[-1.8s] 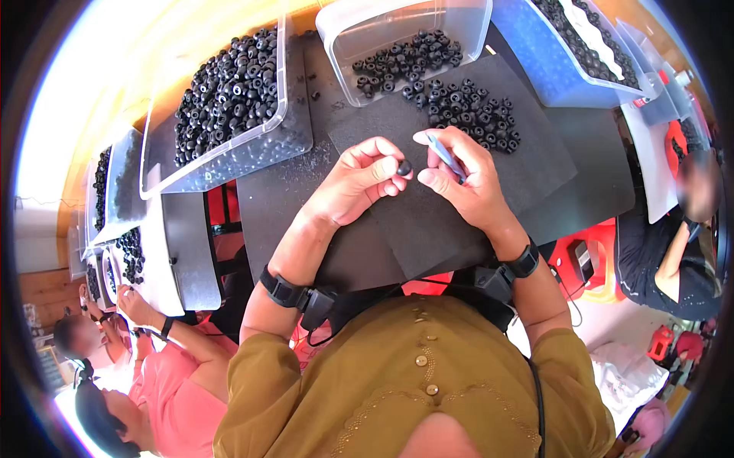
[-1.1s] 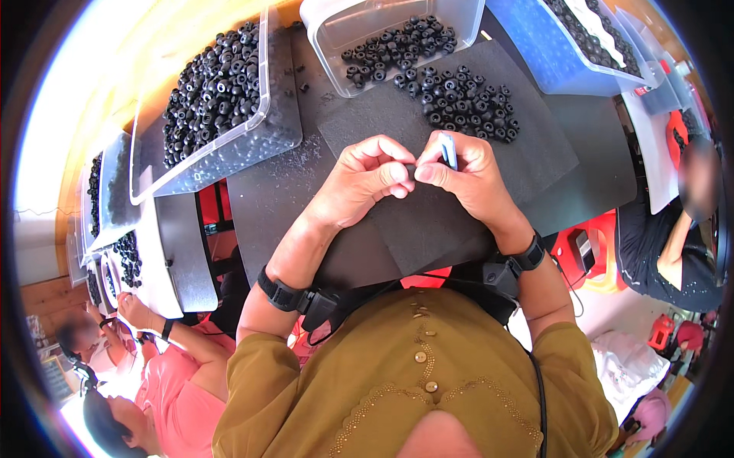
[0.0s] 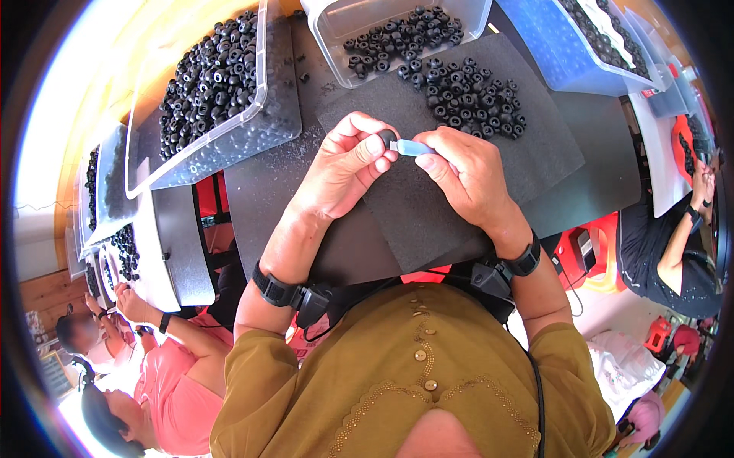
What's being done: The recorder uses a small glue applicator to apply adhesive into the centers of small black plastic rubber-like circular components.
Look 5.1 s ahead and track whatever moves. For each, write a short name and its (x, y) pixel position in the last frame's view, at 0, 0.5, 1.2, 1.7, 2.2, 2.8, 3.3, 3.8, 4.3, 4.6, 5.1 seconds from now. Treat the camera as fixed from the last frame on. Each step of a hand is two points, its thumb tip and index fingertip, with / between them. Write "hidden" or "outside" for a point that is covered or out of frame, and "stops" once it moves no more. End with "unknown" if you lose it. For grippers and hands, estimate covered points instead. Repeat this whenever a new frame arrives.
blue handheld applicator tool: (417, 149) (441, 146) (504, 115) (496, 120) (431, 144) (420, 152) (445, 112) (441, 155) (439, 143) (420, 149) (420, 149)
small black rubber ring: (387, 139) (407, 154) hidden hidden hidden hidden hidden hidden hidden hidden hidden
small black rubber ring: hidden hidden hidden (424, 136) (392, 138) (389, 142) (404, 178) (409, 163) (393, 136) (389, 136) (388, 140)
left hand: (374, 139)/(378, 129) (392, 150)/(396, 144) (362, 111)/(369, 96) (424, 143)/(432, 130) (378, 143)/(391, 124) (376, 144)/(384, 128) (393, 175)/(398, 167) (394, 158)/(406, 159) (379, 138)/(393, 128) (371, 135)/(382, 125) (372, 134)/(380, 128)
right hand: (419, 158)/(421, 150) (411, 169)/(420, 149) (478, 115)/(467, 113) (472, 121)/(463, 120) (424, 149)/(427, 139) (418, 161)/(422, 149) (446, 122)/(447, 121) (410, 173)/(411, 154) (430, 149)/(428, 146) (418, 159)/(422, 148) (417, 156)/(423, 149)

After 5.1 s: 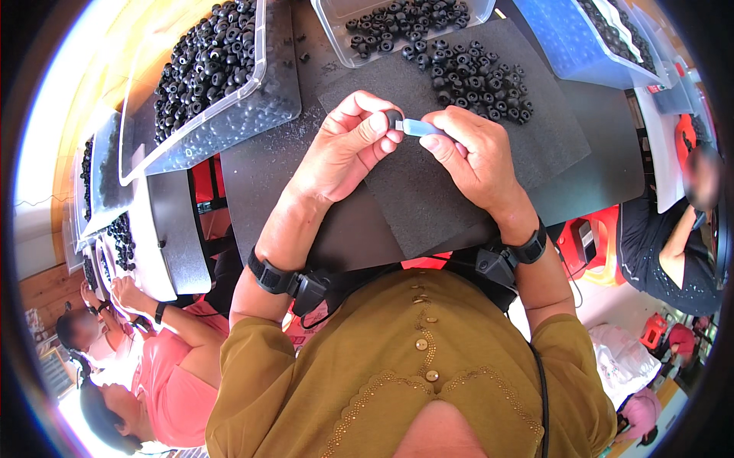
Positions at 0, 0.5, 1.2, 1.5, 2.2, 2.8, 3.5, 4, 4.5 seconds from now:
blue handheld applicator tool: (425, 129) (444, 130) (523, 111) (513, 111) (428, 131) (422, 133) (447, 139) (460, 126) (427, 134)
small black rubber ring: (392, 119) (418, 148) hidden hidden hidden hidden hidden hidden hidden
small black rubber ring: hidden hidden (462, 129) (453, 133) (385, 116) (390, 123) (411, 142) (419, 149) (387, 120)
left hand: (376, 113)/(383, 107) (406, 142)/(413, 138) (451, 139)/(459, 123) (451, 143)/(458, 124) (367, 115)/(378, 101) (375, 122)/(384, 110) (392, 128)/(403, 135) (406, 143)/(411, 135) (367, 116)/(386, 113)
right hand: (422, 136)/(428, 130) (413, 150)/(426, 138) (495, 98)/(492, 90) (491, 101)/(487, 96) (423, 137)/(426, 129) (420, 143)/(424, 131) (417, 153)/(417, 125) (425, 148)/(431, 144) (426, 141)/(429, 134)

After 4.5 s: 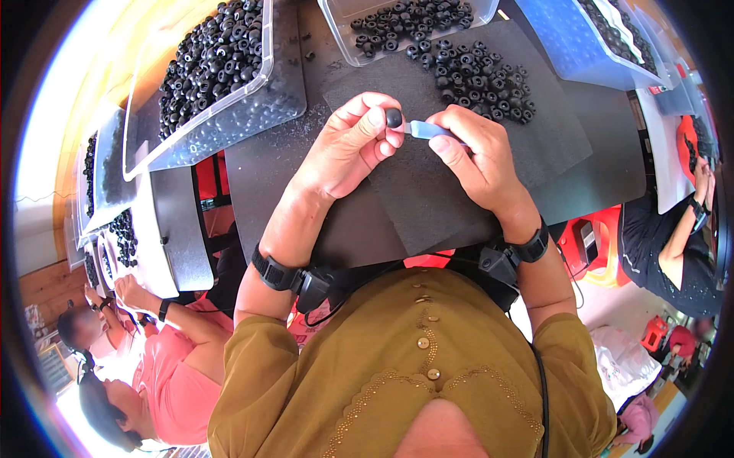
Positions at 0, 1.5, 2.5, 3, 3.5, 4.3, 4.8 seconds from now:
blue handheld applicator tool: (432, 132) (493, 83) (446, 119) (430, 130) (428, 129) (452, 138) (465, 133)
small black rubber ring: hidden hidden (385, 106) (392, 112) (398, 119) (426, 142) (429, 147)
left hand: (374, 113)/(392, 111) (405, 99)/(415, 81) (370, 110)/(381, 91) (376, 114)/(385, 98) (380, 119)/(390, 110) (413, 136)/(423, 135) (419, 147)/(423, 134)
right hand: (432, 139)/(434, 133) (491, 96)/(480, 88) (443, 122)/(440, 114) (426, 139)/(430, 127) (427, 139)/(431, 128) (424, 147)/(428, 136) (429, 154)/(439, 147)

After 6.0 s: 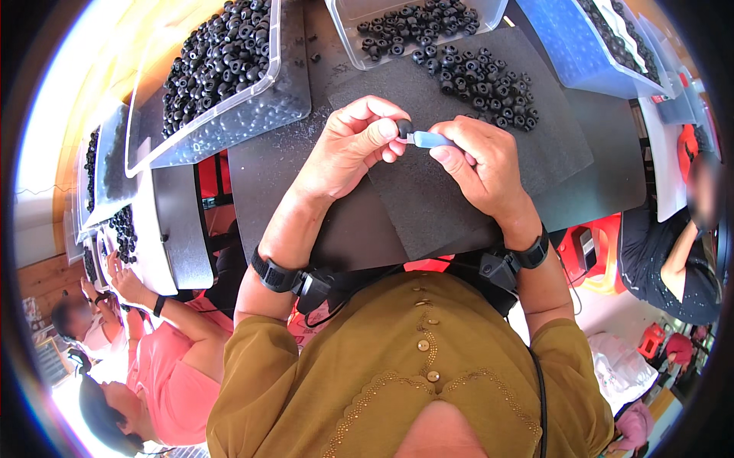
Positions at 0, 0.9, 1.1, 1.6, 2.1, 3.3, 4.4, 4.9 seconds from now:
blue handheld applicator tool: (434, 140) (442, 116) (446, 117) (473, 112) (469, 112) (443, 125) (431, 135) (474, 104)
small black rubber ring: (403, 128) (322, 96) hidden hidden hidden hidden hidden hidden
small black rubber ring: hidden hidden hidden (435, 78) (410, 102) (394, 110) (401, 123) (405, 130)
left hand: (386, 123)/(399, 122) (300, 94)/(303, 82) (230, 39)/(218, 19) (423, 82)/(436, 64) (410, 116)/(415, 93) (385, 116)/(395, 90) (384, 122)/(395, 113) (390, 124)/(399, 120)
right hand: (432, 151)/(438, 139) (444, 126)/(449, 121) (440, 128)/(445, 121) (469, 115)/(466, 107) (464, 113)/(463, 108) (440, 130)/(442, 118) (432, 147)/(434, 132) (465, 114)/(467, 102)

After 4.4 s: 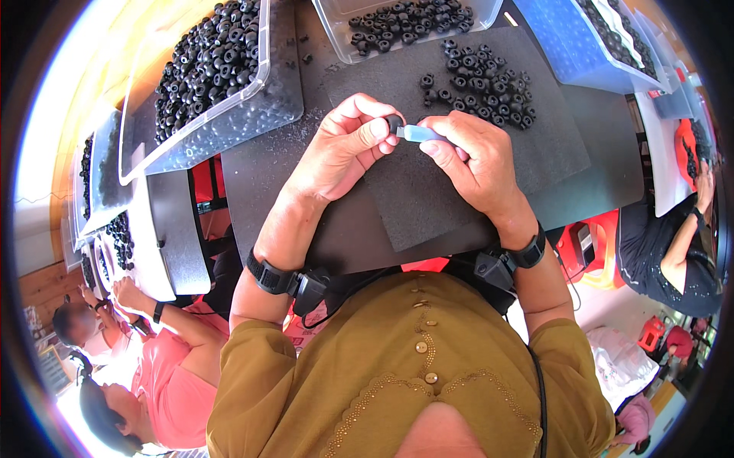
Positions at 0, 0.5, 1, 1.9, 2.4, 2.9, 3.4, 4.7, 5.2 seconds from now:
blue handheld applicator tool: (424, 135) (468, 102) (451, 134) (424, 133) (424, 134) (463, 101) (458, 94) (426, 130) (441, 105)
small black rubber ring: (393, 124) (398, 130) (421, 145) (395, 123) (395, 125) (329, 105) hidden hidden hidden
small black rubber ring: (430, 130) (430, 130) (430, 130) (430, 130) (430, 130) (430, 130) hidden (395, 119) (403, 133)
left hand: (376, 122)/(387, 113) (383, 124)/(391, 121) (410, 139)/(417, 136) (377, 120)/(397, 109) (378, 122)/(398, 111) (308, 113)/(311, 91) (434, 139)/(436, 121) (381, 119)/(390, 105) (389, 131)/(397, 121)
right hand: (425, 146)/(428, 131) (459, 113)/(461, 100) (423, 151)/(430, 140) (428, 143)/(431, 133) (428, 144)/(431, 134) (464, 106)/(460, 103) (462, 101)/(455, 100) (426, 139)/(430, 129) (448, 116)/(449, 111)

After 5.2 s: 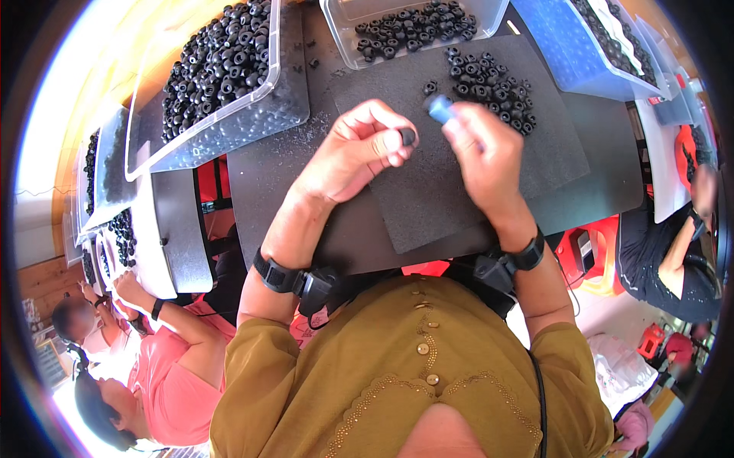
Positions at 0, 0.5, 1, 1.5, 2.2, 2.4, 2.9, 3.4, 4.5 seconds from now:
blue handheld applicator tool: (443, 111) (452, 142) (472, 120) (429, 136) (429, 135) (428, 134) (460, 126) (484, 115) (428, 144)
small black rubber ring: (406, 137) (423, 149) (419, 140) (399, 121) (401, 124) (401, 123) (412, 132) (377, 117) hidden
left hand: (392, 136)/(400, 126) (411, 140)/(422, 140) (405, 133)/(415, 130) (382, 118)/(397, 106) (384, 121)/(398, 111) (384, 121)/(396, 110) (400, 126)/(407, 123) (365, 116)/(367, 111) (380, 133)/(389, 126)
right hand: (450, 122)/(450, 117) (424, 154)/(429, 142) (449, 129)/(444, 129) (431, 144)/(435, 137) (433, 143)/(434, 136) (431, 142)/(434, 135) (437, 139)/(442, 127) (463, 126)/(456, 120) (429, 151)/(435, 144)

